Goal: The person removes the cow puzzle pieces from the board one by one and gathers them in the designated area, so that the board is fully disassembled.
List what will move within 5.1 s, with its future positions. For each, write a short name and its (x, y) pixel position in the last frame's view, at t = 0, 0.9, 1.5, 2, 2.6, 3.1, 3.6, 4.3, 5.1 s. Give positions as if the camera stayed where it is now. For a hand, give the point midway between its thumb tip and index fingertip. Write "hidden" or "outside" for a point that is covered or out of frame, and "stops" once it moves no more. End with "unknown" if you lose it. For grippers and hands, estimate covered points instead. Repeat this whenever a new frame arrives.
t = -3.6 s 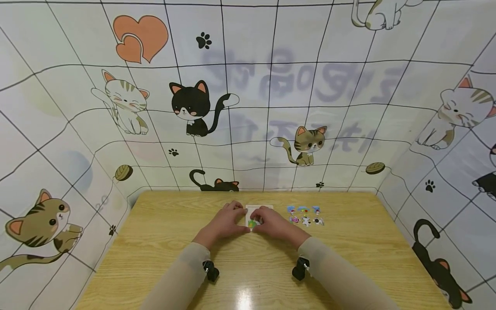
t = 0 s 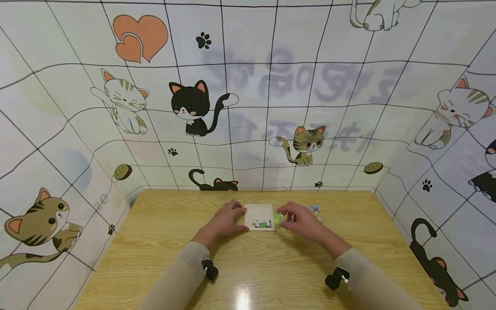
green grass puzzle piece: (278, 219) (298, 224) (298, 228) (298, 229) (295, 232) (295, 232) (295, 232) hidden hidden
right hand: (281, 219) (301, 223) (301, 228) (300, 230) (298, 233) (298, 233) (298, 233) (286, 225) (260, 223)

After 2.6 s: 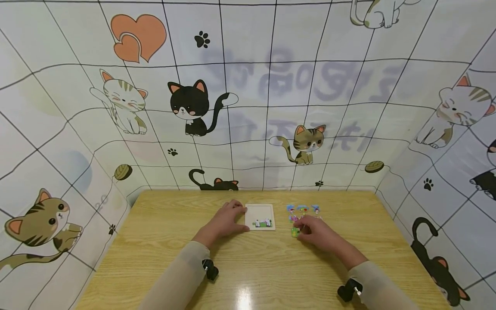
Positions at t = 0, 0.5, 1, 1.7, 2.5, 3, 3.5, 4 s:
right hand: (298, 232) (298, 233) (298, 232) (287, 225) (260, 222) stops

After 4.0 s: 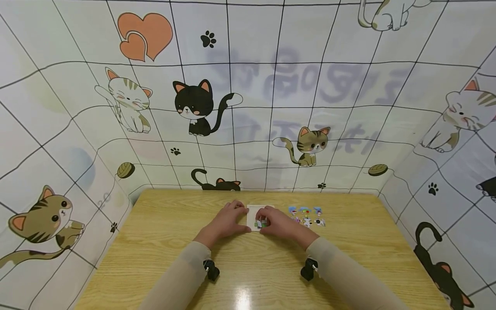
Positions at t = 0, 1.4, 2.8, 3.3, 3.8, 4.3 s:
green and white cow-legs puzzle piece: (260, 225) (260, 226) (269, 221) (279, 220) (291, 222) (303, 225)
right hand: (261, 226) (262, 227) (268, 223) (279, 222) (291, 223) (303, 227)

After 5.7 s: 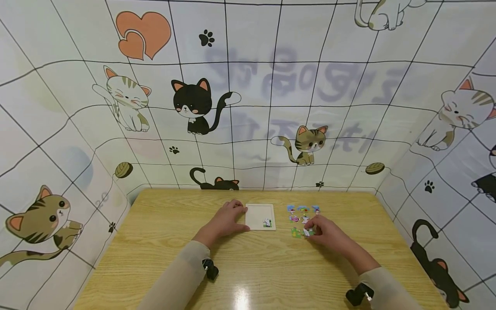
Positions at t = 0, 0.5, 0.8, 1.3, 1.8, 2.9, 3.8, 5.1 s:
right hand: (309, 233) (309, 235) (308, 235) (308, 235) (309, 232) (272, 219) (266, 225) (268, 224)

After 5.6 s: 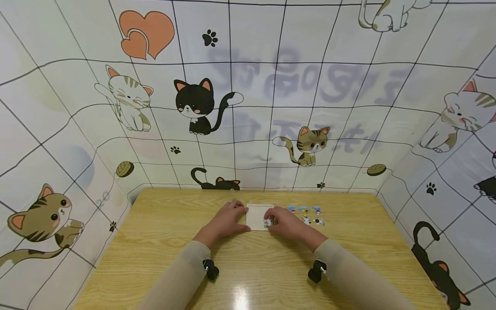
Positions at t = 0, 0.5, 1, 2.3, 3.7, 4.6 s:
white cow-body corner puzzle piece: (268, 223) (269, 223) (271, 221) (296, 221) (323, 228) (323, 233)
right hand: (269, 224) (270, 224) (271, 222) (298, 222) (326, 229) (326, 235)

